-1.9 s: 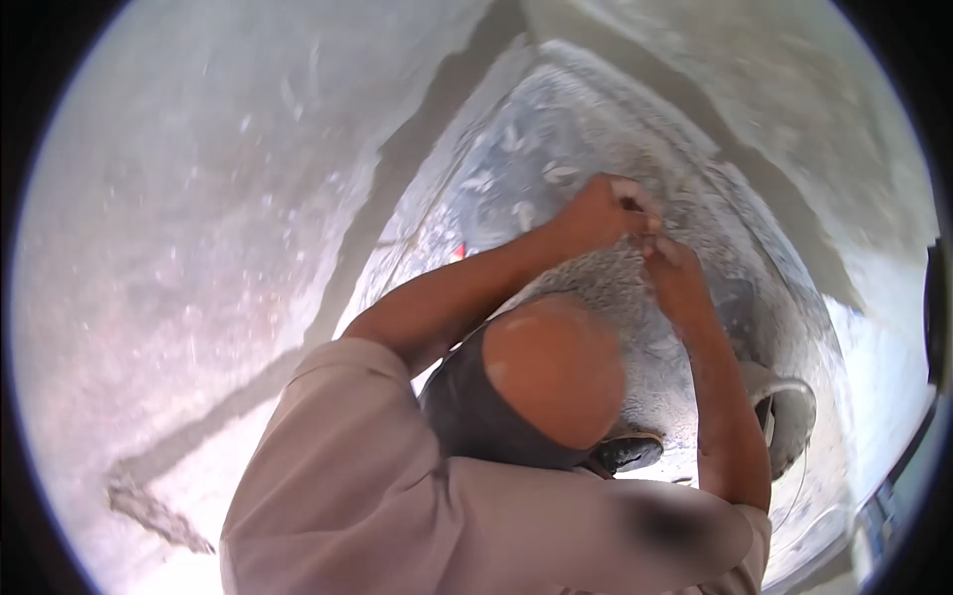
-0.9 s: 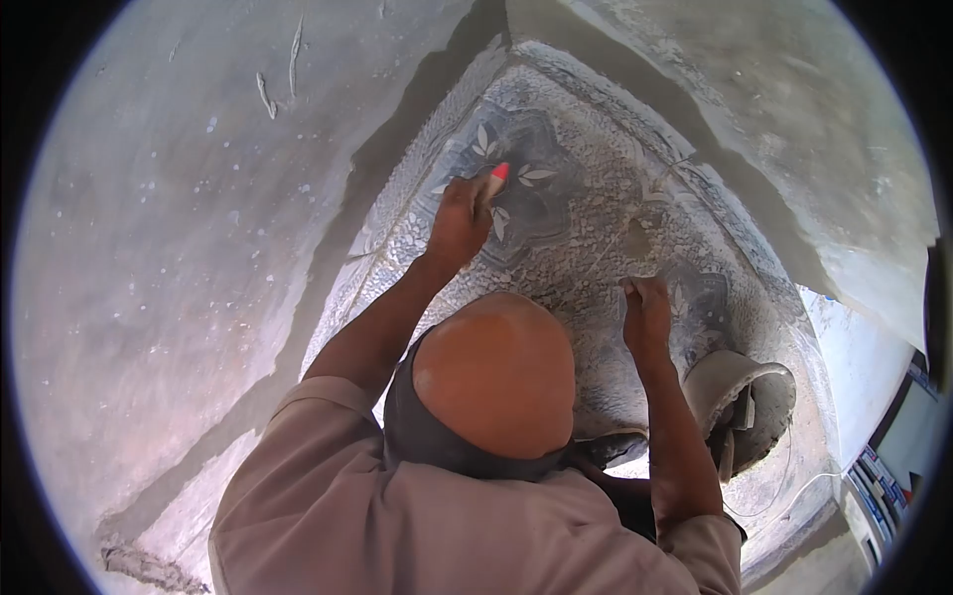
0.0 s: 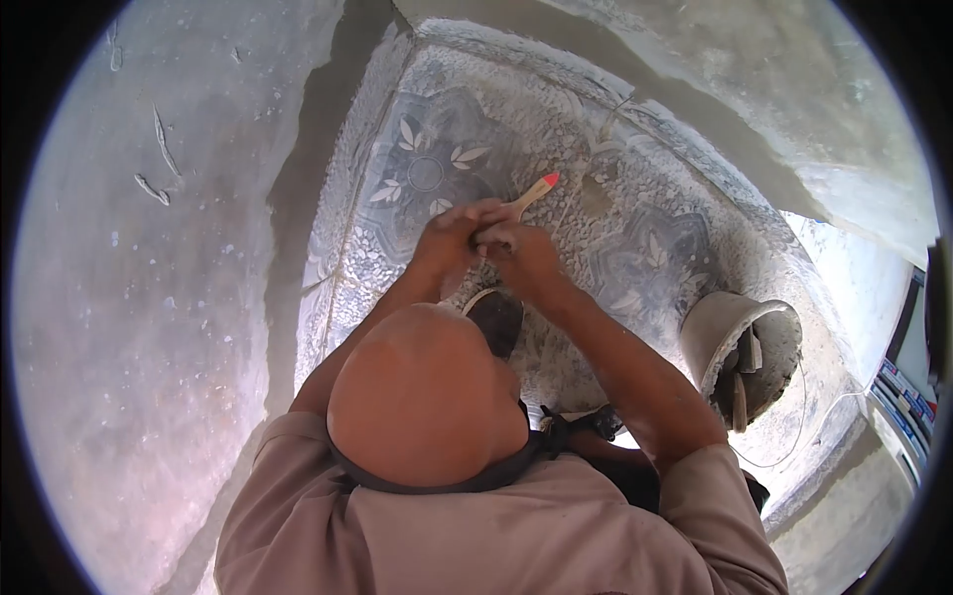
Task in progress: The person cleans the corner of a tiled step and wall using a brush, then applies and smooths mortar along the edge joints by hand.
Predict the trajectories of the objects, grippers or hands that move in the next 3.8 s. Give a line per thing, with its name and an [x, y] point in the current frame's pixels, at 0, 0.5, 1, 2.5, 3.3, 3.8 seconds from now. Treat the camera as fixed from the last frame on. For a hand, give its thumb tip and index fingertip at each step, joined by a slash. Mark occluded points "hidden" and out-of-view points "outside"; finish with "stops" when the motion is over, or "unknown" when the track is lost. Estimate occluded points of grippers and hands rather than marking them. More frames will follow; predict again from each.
paintbrush with yellow bristles and red-tipped wooden handle: [517, 207] [503, 219] [422, 55] outside [714, 177] [741, 249]
left hand: [485, 214]/[504, 209] [397, 263]/[397, 229] [396, 271]/[396, 234] [395, 269]/[392, 235] [391, 263]/[392, 245] [386, 255]/[388, 239]
right hand: [490, 246]/[488, 239] [532, 230]/[534, 212] [436, 71]/[434, 74] [427, 32]/[432, 17] [686, 175]/[701, 175] [723, 269]/[729, 263]

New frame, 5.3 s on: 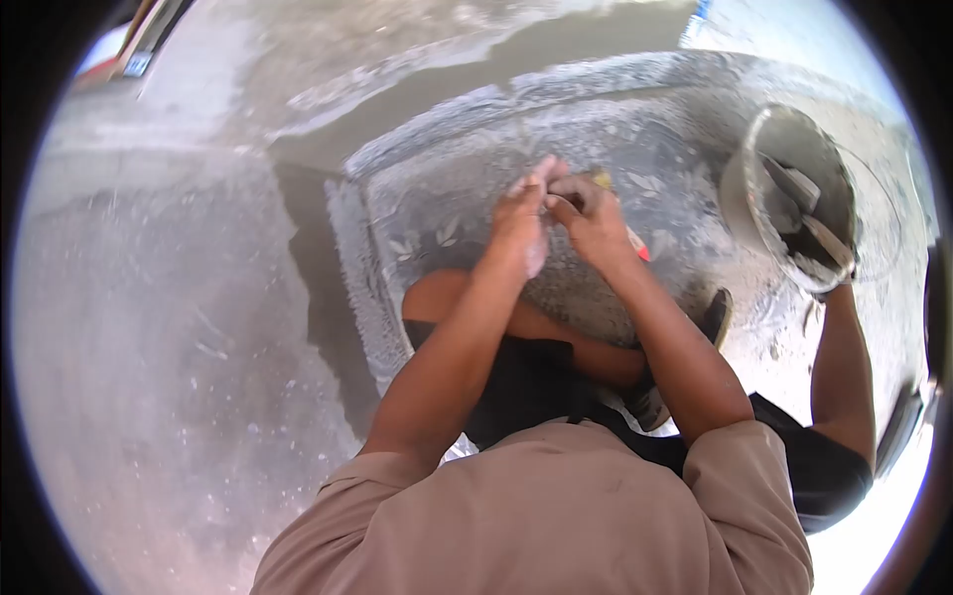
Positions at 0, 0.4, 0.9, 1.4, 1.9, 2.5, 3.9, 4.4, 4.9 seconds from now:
left hand: [535, 171]/[553, 163] [450, 201]/[445, 184] [421, 240]/[410, 220] [434, 241]/[417, 222] stops
right hand: [551, 198]/[550, 192] [524, 216]/[522, 216] [443, 189]/[445, 188] [351, 188]/[349, 189] [343, 187]/[340, 187] [337, 183]/[335, 180] [336, 191]/[330, 187] [339, 200]/[333, 198] [343, 217]/[336, 215]

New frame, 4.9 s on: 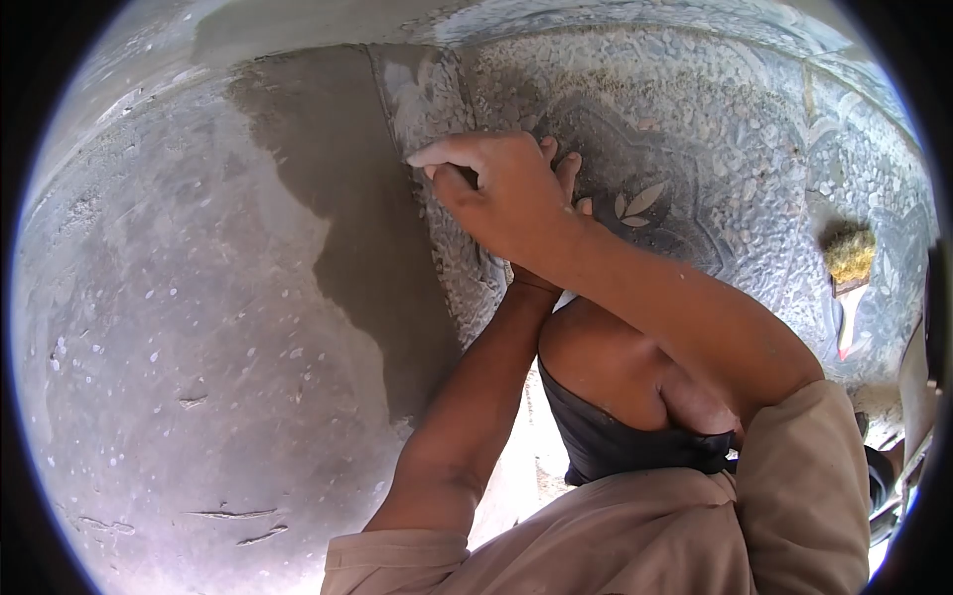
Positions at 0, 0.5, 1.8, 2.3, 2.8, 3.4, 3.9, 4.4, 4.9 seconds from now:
right hand: [434, 160]/[414, 149] [445, 193]/[426, 177] [404, 96]/[392, 84] [427, 155]/[405, 144] [447, 204]/[429, 192] [446, 209]/[425, 200] [455, 221]/[441, 205] [469, 202]/[457, 184] [434, 120]/[416, 103]

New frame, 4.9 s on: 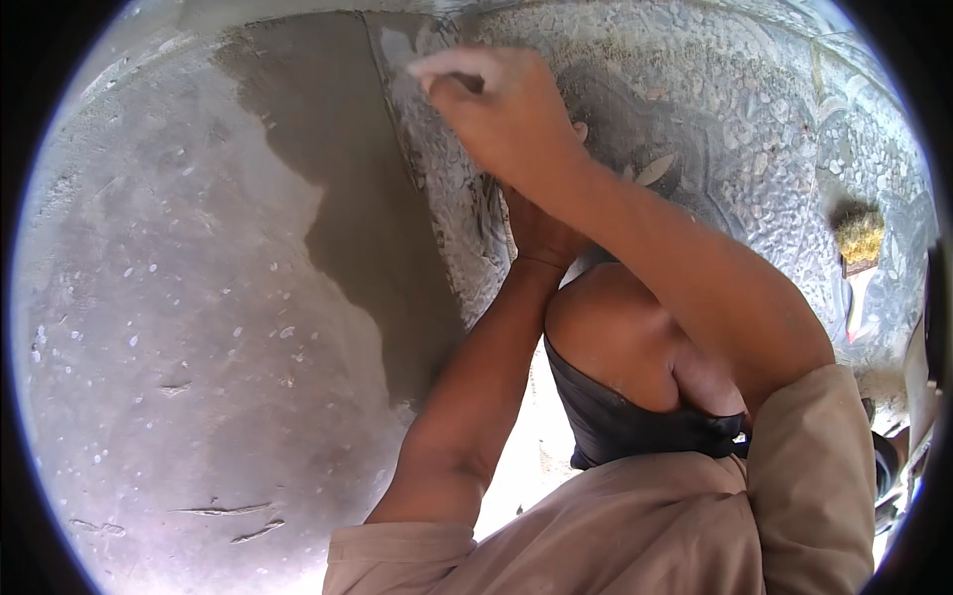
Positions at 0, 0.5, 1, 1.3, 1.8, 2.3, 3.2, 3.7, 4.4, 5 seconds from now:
left hand: [607, 177]/[579, 125] [613, 183]/[578, 131] [616, 184]/[578, 130] [610, 178]/[577, 130] [609, 187]/[576, 146] [608, 178]/[576, 120] [589, 171]/[578, 129] [593, 170]/[575, 126] [597, 185]/[572, 145] [598, 188]/[572, 145]
right hand: [434, 83]/[415, 67] [395, 30]/[381, 22] [399, 32]/[392, 23] [407, 49]/[395, 39] [402, 32]/[389, 24] [417, 94]/[398, 83] [443, 191]/[423, 179] [427, 129]/[412, 119] [399, 25]/[386, 18] [395, 26]/[386, 15]

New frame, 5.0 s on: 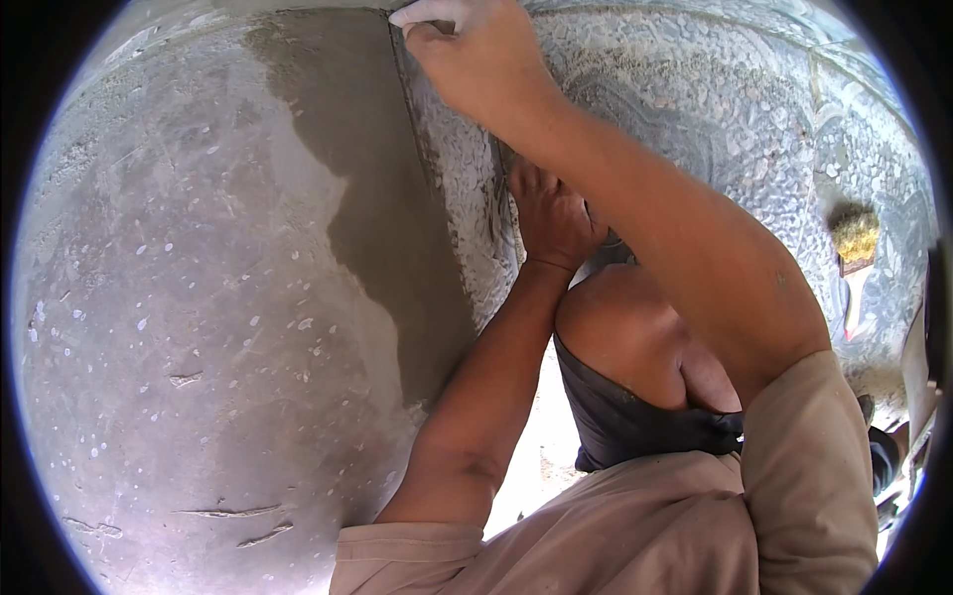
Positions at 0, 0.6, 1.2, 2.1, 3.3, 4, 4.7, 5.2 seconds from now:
left hand: [605, 193]/[580, 151] [605, 181]/[586, 130] [598, 174]/[588, 133] [597, 169]/[577, 128] [638, 435]/[625, 390] unknown
right hand: [420, 27]/[411, 15] [441, 114]/[424, 98] [467, 190]/[446, 179] [704, 180]/[690, 178] [469, 201]/[450, 181] [470, 213]/[449, 194] [478, 238]/[456, 222] [481, 244]/[459, 231]

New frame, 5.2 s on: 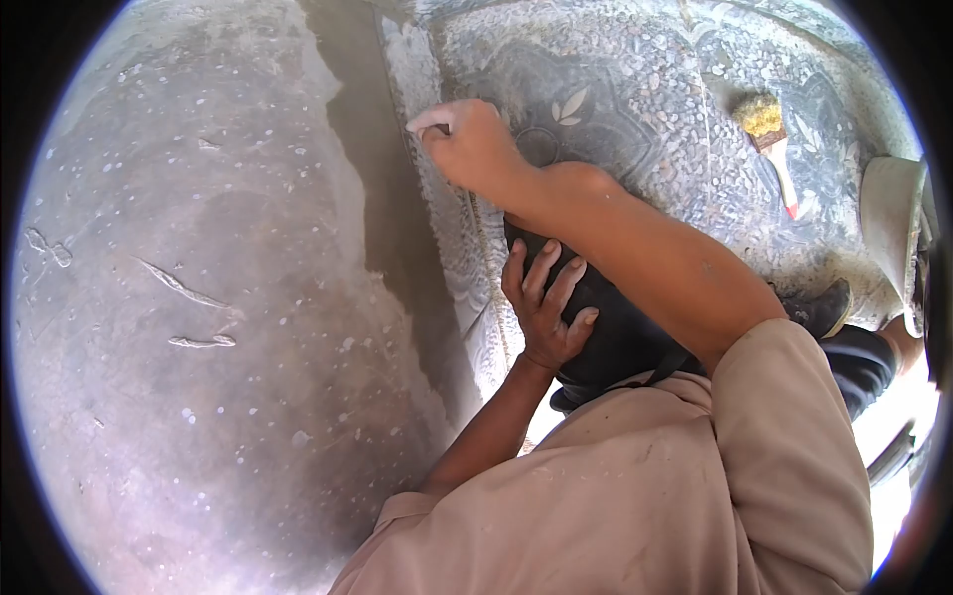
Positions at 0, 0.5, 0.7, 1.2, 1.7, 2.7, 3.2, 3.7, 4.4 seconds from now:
right hand: [433, 138]/[417, 136] [433, 131]/[421, 128] [435, 155]/[421, 149] [429, 128]/[416, 127] [433, 167]/[421, 163] [436, 144]/[423, 140] [433, 141]/[420, 139] [414, 39]/[406, 35] [395, 21]/[388, 17]

